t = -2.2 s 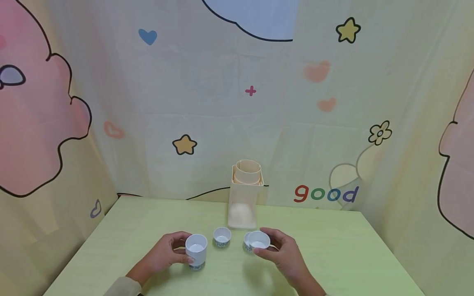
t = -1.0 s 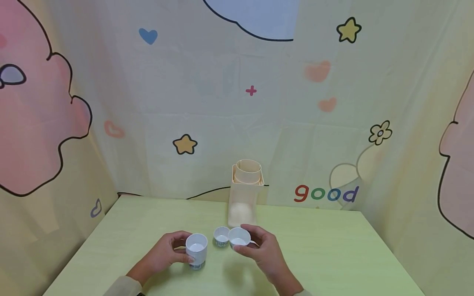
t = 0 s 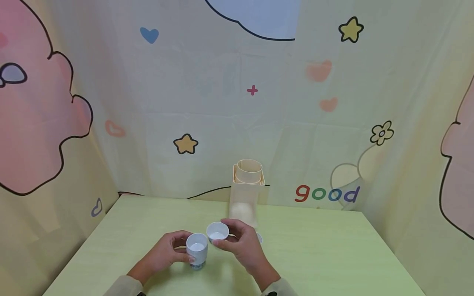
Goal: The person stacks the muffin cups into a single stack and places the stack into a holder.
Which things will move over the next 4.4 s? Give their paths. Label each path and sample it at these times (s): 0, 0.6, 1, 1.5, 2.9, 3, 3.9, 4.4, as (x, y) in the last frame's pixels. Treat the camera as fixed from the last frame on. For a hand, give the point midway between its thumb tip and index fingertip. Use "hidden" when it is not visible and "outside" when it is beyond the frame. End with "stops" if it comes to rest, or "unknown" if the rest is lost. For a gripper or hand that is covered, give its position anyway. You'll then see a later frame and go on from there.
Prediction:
small white patterned muffin cup: (218, 233) (207, 231) (202, 233) (199, 235) (197, 242) (198, 242) hidden hidden
right hand: (221, 226) (211, 225) (207, 226) (204, 227) (204, 235) (205, 236) (241, 228) (257, 225)

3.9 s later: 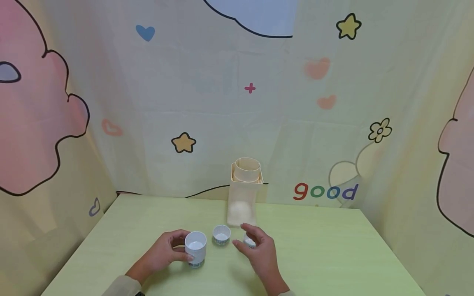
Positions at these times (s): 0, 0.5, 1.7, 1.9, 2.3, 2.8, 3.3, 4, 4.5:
small white patterned muffin cup: (250, 241) (250, 241) (253, 239) (252, 239) (249, 240) (242, 240) (233, 240) (217, 235) (203, 232)
right hand: (240, 226) (255, 224) (251, 231) (251, 231) (248, 233) (241, 233) (233, 232) (220, 229) (207, 225)

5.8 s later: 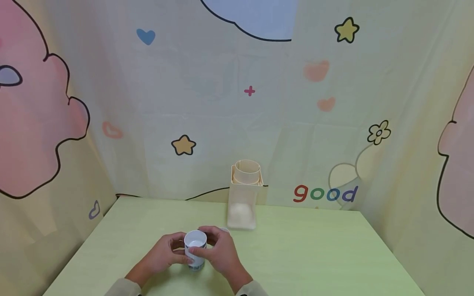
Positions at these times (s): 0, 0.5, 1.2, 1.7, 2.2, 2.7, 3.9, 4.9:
small white patterned muffin cup: (224, 230) (224, 230) (224, 230) (224, 230) (221, 237) (221, 237) (221, 237) (213, 232)
right hand: (199, 231) (200, 234) (210, 234) (226, 227) (226, 229) (224, 228) (224, 230) (217, 226)

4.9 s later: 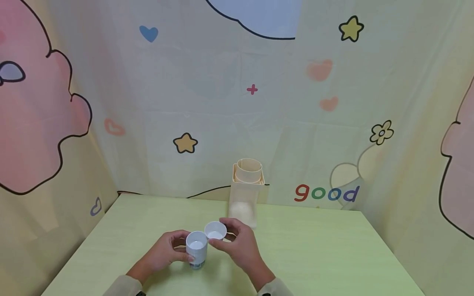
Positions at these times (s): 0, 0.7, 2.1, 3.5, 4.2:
small white patterned muffin cup: (216, 231) (205, 231) (198, 240) hidden hidden
right hand: (218, 224) (208, 224) (203, 232) (206, 234) (206, 235)

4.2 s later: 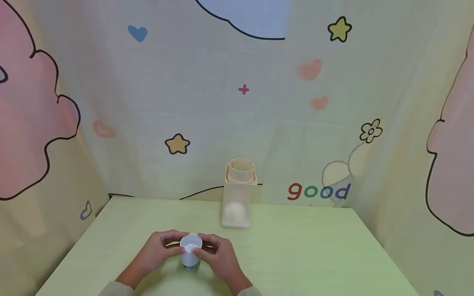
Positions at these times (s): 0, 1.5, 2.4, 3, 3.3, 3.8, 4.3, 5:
stack of white patterned muffin cups: (190, 252) (198, 241) (212, 210) (223, 189) (227, 180) (236, 166) (243, 155) (245, 154)
left hand: (195, 236) (201, 226) (213, 197) (223, 176) (227, 169) (236, 155) (241, 145) (244, 146)
right hand: (199, 236) (207, 228) (220, 198) (230, 178) (234, 170) (244, 156) (249, 147) (252, 148)

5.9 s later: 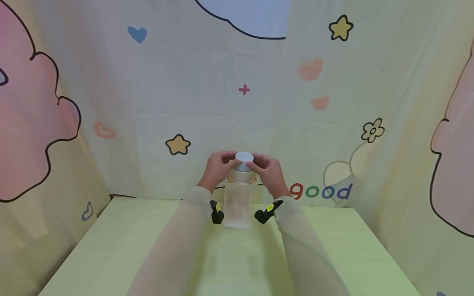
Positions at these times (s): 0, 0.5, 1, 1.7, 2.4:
left hand: (243, 157) (242, 161) (242, 162) (240, 161) (234, 166)

